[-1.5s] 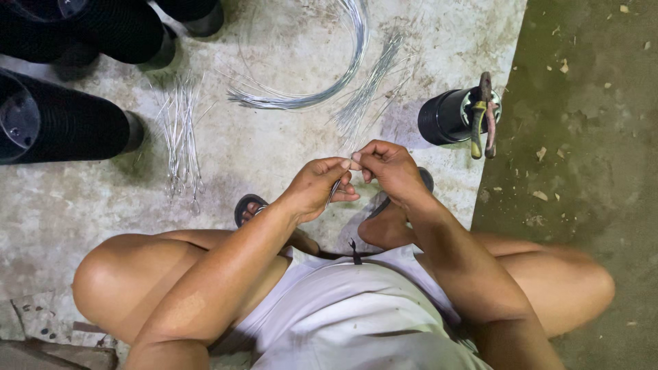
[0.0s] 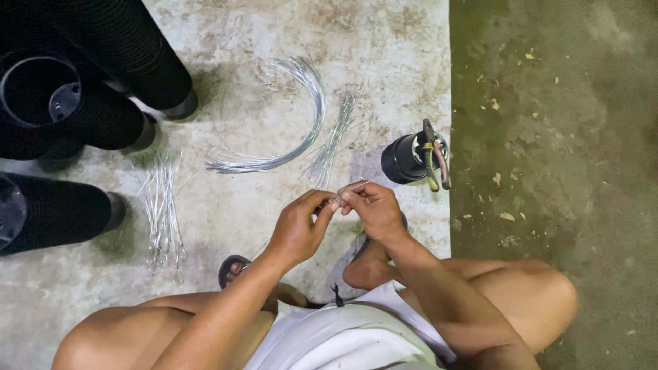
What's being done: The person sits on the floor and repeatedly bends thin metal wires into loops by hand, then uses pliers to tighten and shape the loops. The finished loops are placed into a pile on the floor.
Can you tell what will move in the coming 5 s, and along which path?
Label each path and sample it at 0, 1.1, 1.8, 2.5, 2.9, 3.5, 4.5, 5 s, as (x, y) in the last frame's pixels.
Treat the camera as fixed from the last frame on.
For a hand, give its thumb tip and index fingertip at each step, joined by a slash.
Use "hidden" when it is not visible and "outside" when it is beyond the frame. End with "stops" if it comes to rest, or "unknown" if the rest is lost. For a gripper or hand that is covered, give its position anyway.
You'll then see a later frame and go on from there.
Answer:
twisted wire hanger with loop: (338, 198) (337, 205) (337, 208) (336, 212) (333, 211) (324, 212) (327, 219) (328, 217)
left hand: (334, 205)/(335, 198) (327, 214)/(330, 203) (331, 215)/(329, 210) (331, 218)/(333, 216) (326, 214)/(332, 218) (323, 211)/(322, 209) (321, 218)/(324, 213) (324, 219)/(324, 213)
right hand: (346, 195)/(342, 196) (356, 197)/(350, 201) (363, 202)/(346, 206) (350, 207)/(347, 207) (344, 212)/(341, 213) (334, 229)/(329, 219) (338, 225)/(334, 227) (346, 235)/(341, 218)

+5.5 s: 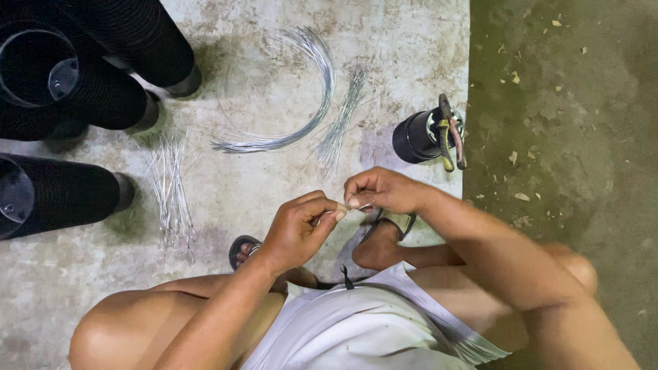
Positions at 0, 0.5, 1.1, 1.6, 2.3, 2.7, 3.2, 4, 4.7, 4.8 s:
twisted wire hanger with loop: (343, 209) (340, 204) (340, 210) (343, 214) (342, 210) (343, 215) (325, 223) (294, 224) (296, 230) (296, 230)
left hand: (340, 216)/(342, 211) (335, 206)/(337, 199) (338, 217)/(340, 212) (337, 219)/(342, 213) (336, 215)/(339, 208) (341, 218)/(341, 216) (343, 232)/(342, 225) (343, 241)/(347, 232) (346, 253)/(350, 249) (349, 251)/(351, 247)
right hand: (351, 205)/(352, 209) (348, 217)/(347, 217) (355, 207)/(355, 202) (355, 216)/(349, 218) (366, 223)/(367, 202) (351, 221)/(353, 207) (352, 216)/(353, 224) (362, 228)/(363, 234) (367, 241)/(370, 246) (365, 238)/(367, 245)

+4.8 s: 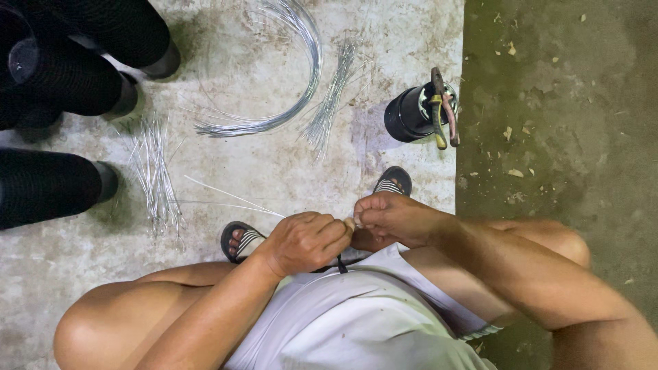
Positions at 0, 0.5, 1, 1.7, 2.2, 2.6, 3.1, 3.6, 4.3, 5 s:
pliers with yellow and pink handles: (441, 104) (441, 104) (441, 104) (441, 104) (441, 104) (431, 105) (406, 113) (292, 191) (284, 193) (295, 190)
twisted wire hanger with loop: (288, 217) (286, 210) (289, 201) (320, 127) (289, 139) (302, 133) (337, 94) (315, 102) (317, 106) (314, 115)
left hand: (342, 236)/(344, 232) (339, 227)/(345, 216) (336, 216)/(340, 205) (340, 192)/(331, 173) (301, 164)/(305, 163) (291, 168)/(291, 156) (279, 165)/(279, 156) (275, 168)/(273, 161) (278, 167)/(275, 165) (278, 169)/(279, 165)
right hand: (359, 223)/(361, 229) (362, 213)/(364, 220) (371, 201)/(370, 203) (364, 191)/(370, 191) (371, 154)/(392, 122) (426, 136)/(451, 107) (411, 133)/(422, 138) (329, 208)/(326, 200) (326, 208)/(329, 199) (333, 210)/(326, 205)

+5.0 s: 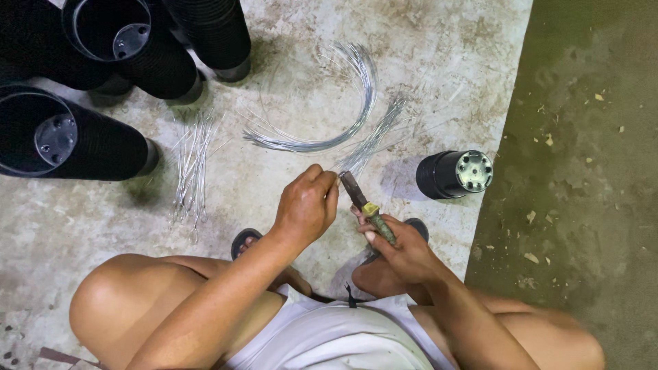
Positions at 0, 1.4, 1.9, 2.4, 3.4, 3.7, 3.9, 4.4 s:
left hand: (334, 186)/(335, 182) (342, 190)/(345, 200) (341, 189)/(340, 177) (328, 198)/(337, 174) (341, 188)/(342, 186) (342, 186)/(341, 186) (342, 185)/(339, 190) (345, 186)/(349, 190)

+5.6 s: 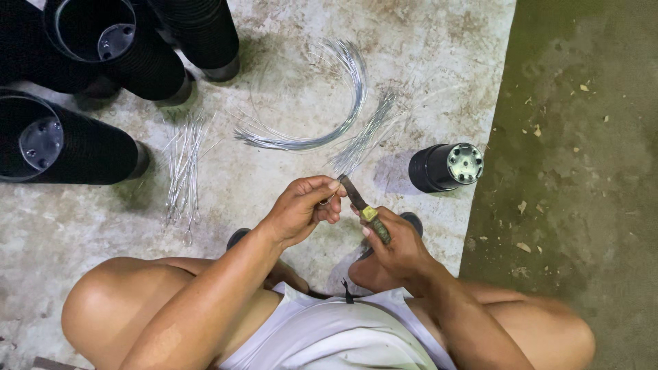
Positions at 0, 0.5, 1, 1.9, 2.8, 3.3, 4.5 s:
pliers with yellow and pink handles: (368, 213) (419, 165) (470, 156) (476, 174) stops
twisted wire hanger with loop: (377, 141) (378, 128) (373, 135) (394, 161) (404, 171) (397, 172) (187, 183)
left hand: (332, 185)/(342, 195) (337, 186)/(351, 185) (342, 195)/(347, 189) (351, 208)/(351, 206) (347, 203)/(346, 204) (348, 202)/(344, 204) (363, 228)/(362, 211)
right hand: (367, 232)/(357, 214) (411, 186)/(415, 189) (454, 172)/(475, 171) (358, 195)/(354, 204) (377, 182)/(372, 175) (379, 179)/(375, 171) (301, 225)/(296, 222)

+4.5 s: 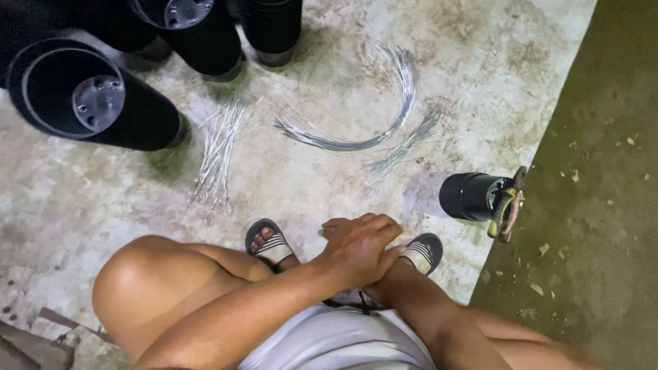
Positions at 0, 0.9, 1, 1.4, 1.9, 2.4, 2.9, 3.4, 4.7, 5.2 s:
long thin curved wire: hidden hidden hidden (386, 165) (410, 171) (384, 170) (394, 139) (348, 242) (379, 223) (386, 211)
left hand: (397, 251)/(398, 234) (385, 230)/(386, 213) (386, 229)/(385, 213) (397, 217)/(396, 202) (387, 199)/(372, 187) (301, 118)/(301, 107) (350, 131)/(358, 124) (392, 167)/(395, 162) (398, 157)/(405, 157) (372, 149)/(381, 153)
right hand: (322, 230)/(317, 226) (387, 149)/(389, 158) (389, 149)/(389, 156) (396, 157)/(391, 159) (439, 142)/(436, 138) (478, 172)/(487, 155) (439, 209)/(438, 185) (365, 242)/(351, 236) (381, 230)/(384, 213) (407, 233)/(412, 230)

